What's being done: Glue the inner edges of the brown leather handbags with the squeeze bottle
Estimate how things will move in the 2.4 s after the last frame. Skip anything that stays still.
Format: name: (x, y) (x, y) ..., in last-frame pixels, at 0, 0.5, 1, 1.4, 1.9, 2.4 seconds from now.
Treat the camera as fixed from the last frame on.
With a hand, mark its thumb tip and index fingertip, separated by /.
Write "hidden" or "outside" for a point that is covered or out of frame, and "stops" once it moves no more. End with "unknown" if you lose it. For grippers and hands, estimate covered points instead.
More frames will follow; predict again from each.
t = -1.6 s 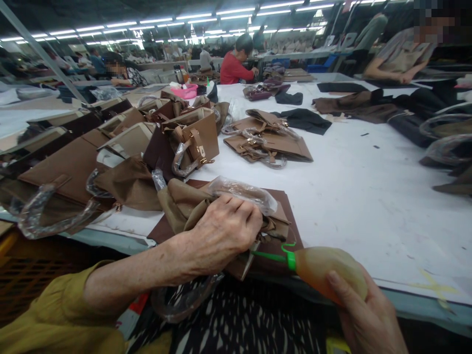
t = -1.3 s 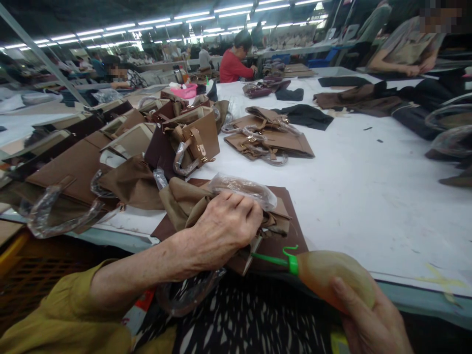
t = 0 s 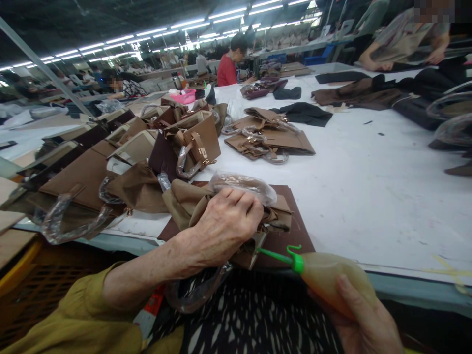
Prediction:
glue squeeze bottle with green nozzle: (332, 280) (331, 295) (334, 271) (337, 257) (333, 257) (321, 236)
left hand: (249, 218)/(254, 209) (248, 219)/(253, 211) (248, 218)/(255, 210) (249, 211)/(256, 201) (248, 212)/(255, 203) (248, 210)/(256, 198)
right hand: (336, 275)/(330, 265) (338, 293)/(324, 274) (336, 270)/(337, 261) (338, 252)/(337, 246) (334, 257)/(335, 248) (318, 236)/(331, 228)

